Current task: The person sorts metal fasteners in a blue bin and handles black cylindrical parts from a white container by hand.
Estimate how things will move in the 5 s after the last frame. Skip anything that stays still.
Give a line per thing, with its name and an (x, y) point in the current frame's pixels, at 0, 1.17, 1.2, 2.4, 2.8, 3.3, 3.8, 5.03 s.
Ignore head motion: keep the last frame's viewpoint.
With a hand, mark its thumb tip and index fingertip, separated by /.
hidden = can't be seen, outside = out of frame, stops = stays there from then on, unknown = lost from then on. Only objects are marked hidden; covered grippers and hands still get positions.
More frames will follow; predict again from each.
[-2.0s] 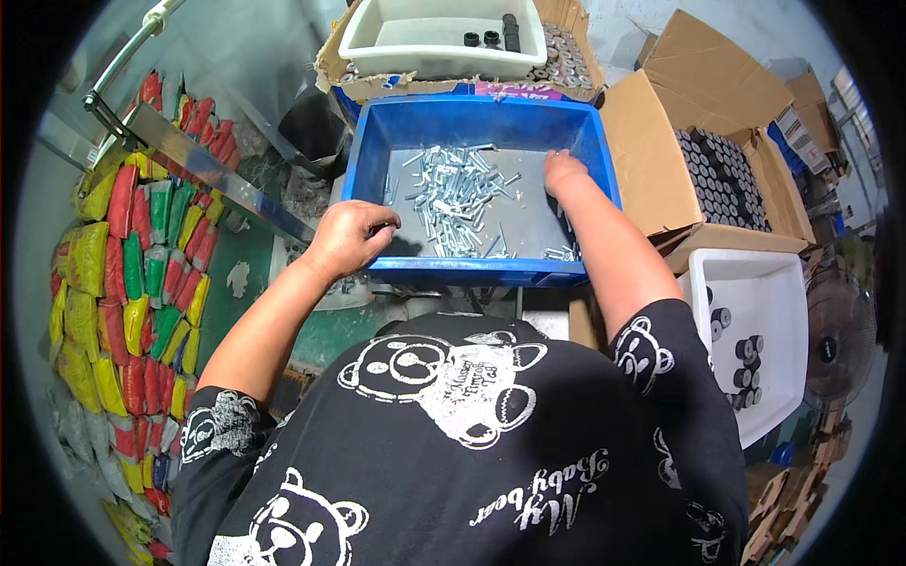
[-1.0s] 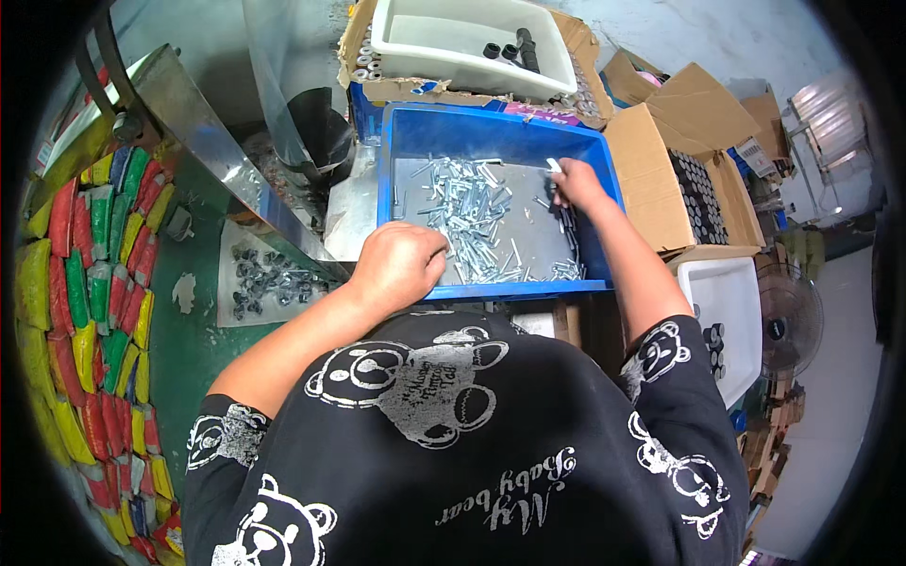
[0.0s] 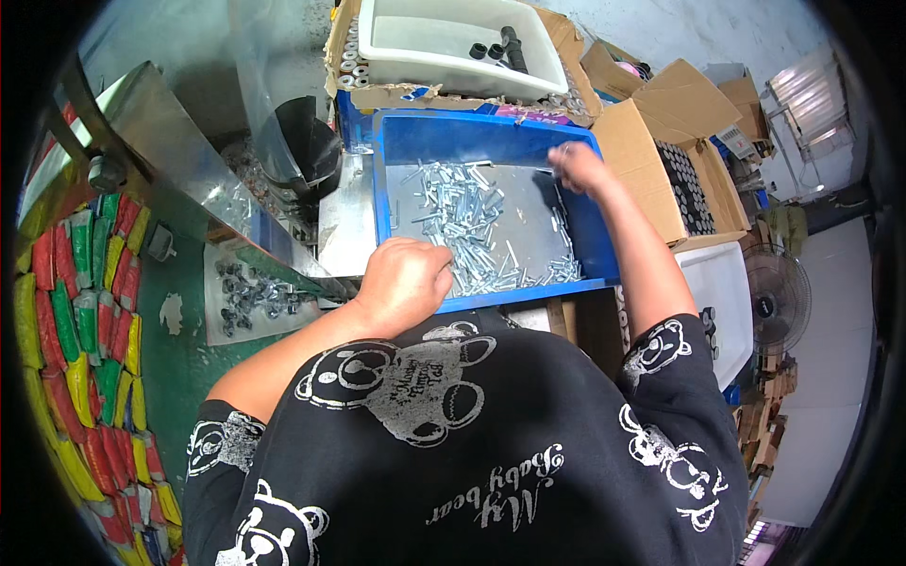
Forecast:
bunch of silver screws: (558, 158) hidden hidden (487, 190) (446, 172) (318, 147) hidden hidden
left hand: (443, 270)/(440, 267) (444, 271)/(441, 269) (444, 271)/(440, 269) (444, 269)/(440, 267) (445, 270)/(440, 267) (443, 269)/(442, 263) (443, 261)/(443, 255) (652, 352)/(654, 366)
right hand: (553, 158)/(553, 164) (548, 185)/(547, 190) (549, 186)/(548, 190) (483, 196)/(484, 189) (443, 143)/(430, 156) (308, 118)/(312, 130) (591, 258)/(576, 241) (691, 377)/(704, 369)

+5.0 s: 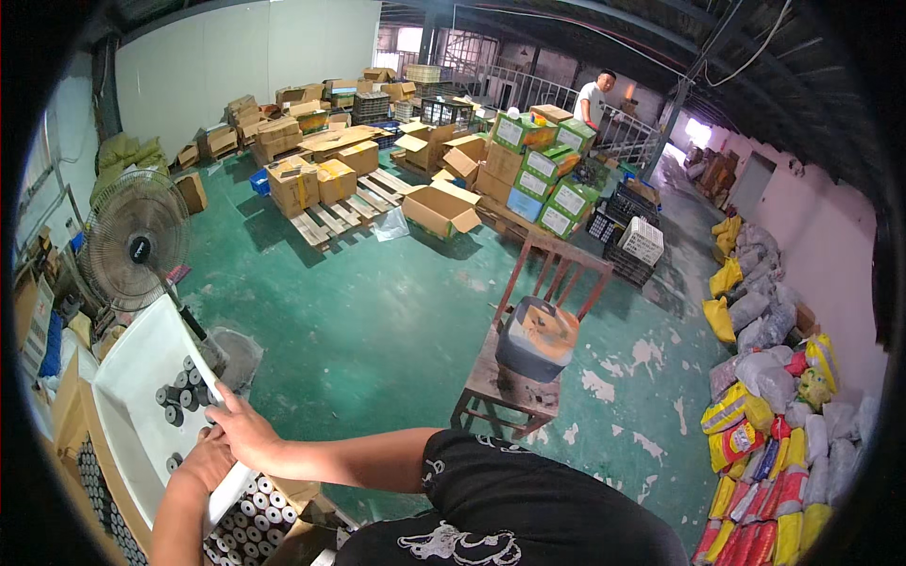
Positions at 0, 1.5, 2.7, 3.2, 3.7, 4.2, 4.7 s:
black cylindrical parts with metal ends: hidden hidden hidden hidden hidden (185, 407) (181, 430)
right hand: (229, 423)/(211, 406) (222, 419)/(214, 395) (226, 414)/(223, 402) (221, 410)/(219, 394) (224, 418)/(225, 417) (199, 410)/(183, 407) (181, 430)/(181, 429)

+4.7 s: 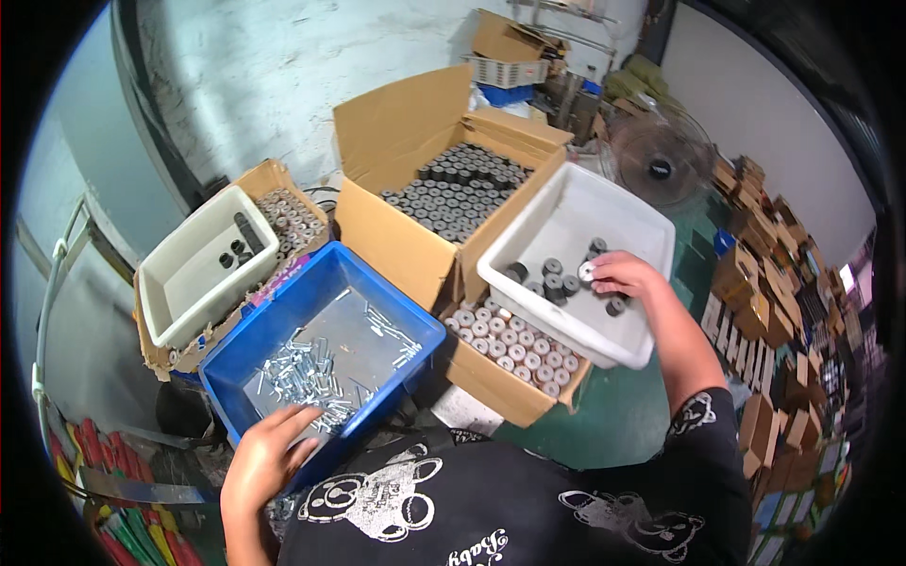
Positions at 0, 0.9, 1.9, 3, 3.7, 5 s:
black cylindrical parts with metal ends: (589, 272) hidden (252, 249) hidden hidden hidden
left hand: (314, 444)/(314, 415) (279, 457)/(276, 445) (302, 449)/(298, 441) (303, 442)/(300, 439) (285, 452)/(286, 442) (289, 446)/(290, 437)
right hand: (592, 273)/(588, 272) (472, 178)/(473, 170) (260, 240)/(252, 250) (204, 402)/(204, 402) (374, 314)/(375, 314) (362, 330)/(362, 325)

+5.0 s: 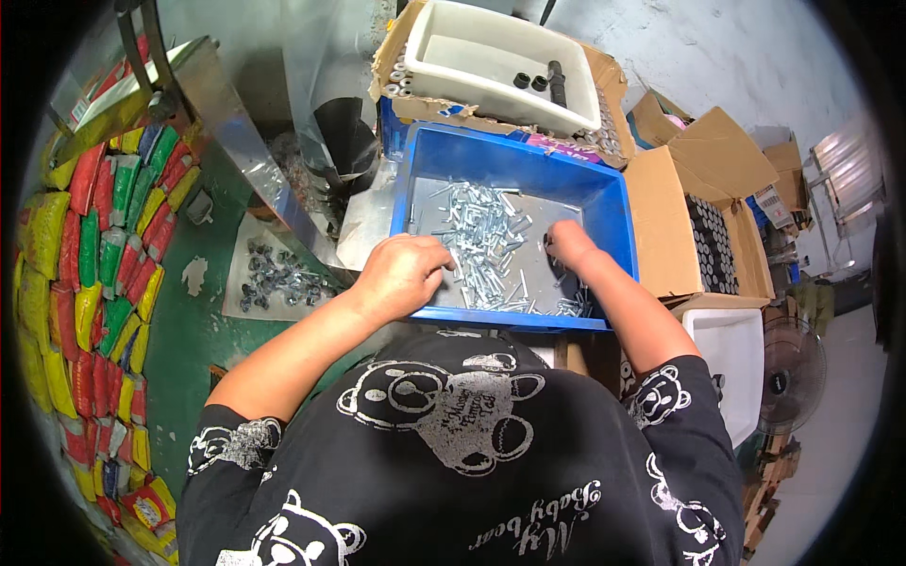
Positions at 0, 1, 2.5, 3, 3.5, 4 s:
bunch of silver screws: (548, 242) (524, 219) hidden hidden hidden hidden
black cylindrical parts with metal ends: hidden hidden hidden (742, 361) (701, 212) hidden
right hand: (552, 245)/(554, 241) (521, 215)/(515, 222) (685, 390)/(686, 388) (744, 350)/(748, 338) (704, 219)/(702, 209) (701, 224)/(703, 222)

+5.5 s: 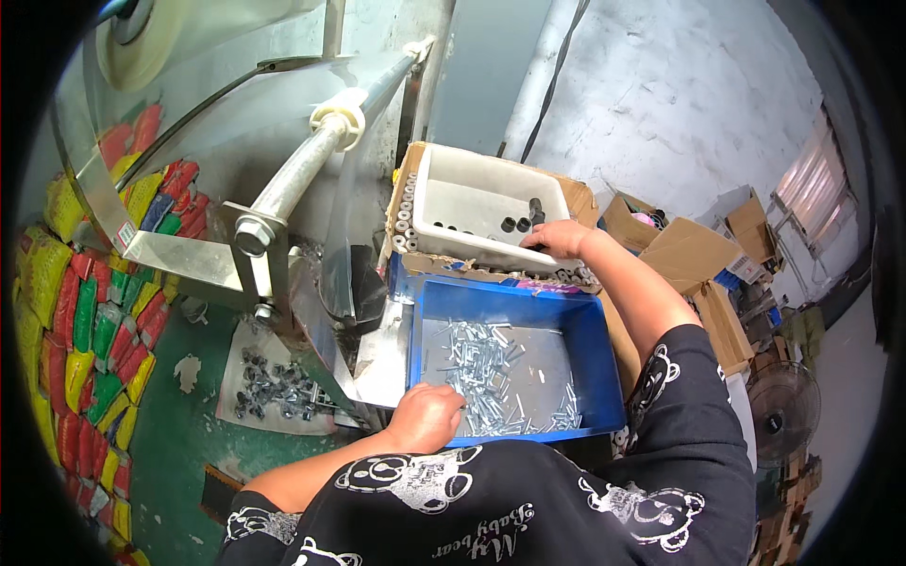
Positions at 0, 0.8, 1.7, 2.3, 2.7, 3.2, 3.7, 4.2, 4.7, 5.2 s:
bunch of silver screws: hidden hidden hidden hidden (539, 372) (503, 378) (499, 391) (502, 391) (502, 394) (488, 349)
left hand: (455, 413)/(460, 406) (462, 410)/(461, 408) (443, 405)/(450, 401) (438, 402)/(447, 397) (446, 403)/(452, 398) (454, 407)/(459, 404) stops
right hand: (546, 253)/(524, 247) (363, 291)/(356, 281) (550, 371)/(554, 361) (556, 398)/(556, 388) (550, 375)/(548, 372) (513, 389)/(509, 380) (499, 404)/(505, 395) (507, 399)/(513, 394) (507, 406)/(513, 399) (489, 335)/(491, 344)

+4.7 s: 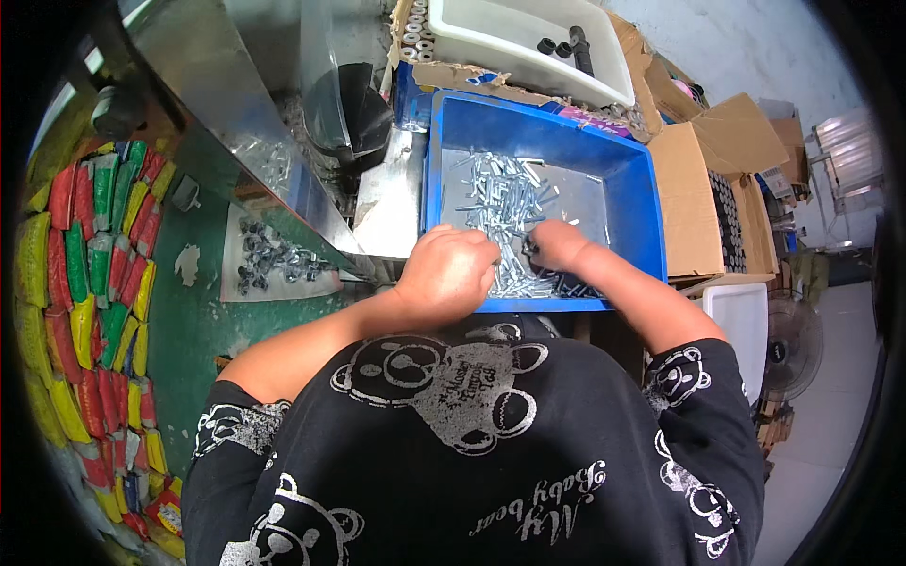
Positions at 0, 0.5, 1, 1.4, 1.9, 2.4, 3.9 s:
bunch of silver screws: (529, 245) (526, 187) (390, 122) hidden hidden hidden hidden
left hand: (485, 268)/(491, 263) (484, 269)/(486, 266) (485, 268)/(486, 265) (467, 262)/(474, 254) (432, 235)/(446, 232) (432, 250)/(444, 247) (476, 273)/(482, 267)
right hand: (535, 260)/(541, 251) (528, 170)/(528, 181) (380, 106)/(382, 116) (435, 148)/(420, 135) (710, 365)/(707, 364) (711, 378)/(711, 376) (578, 24)/(578, 23)

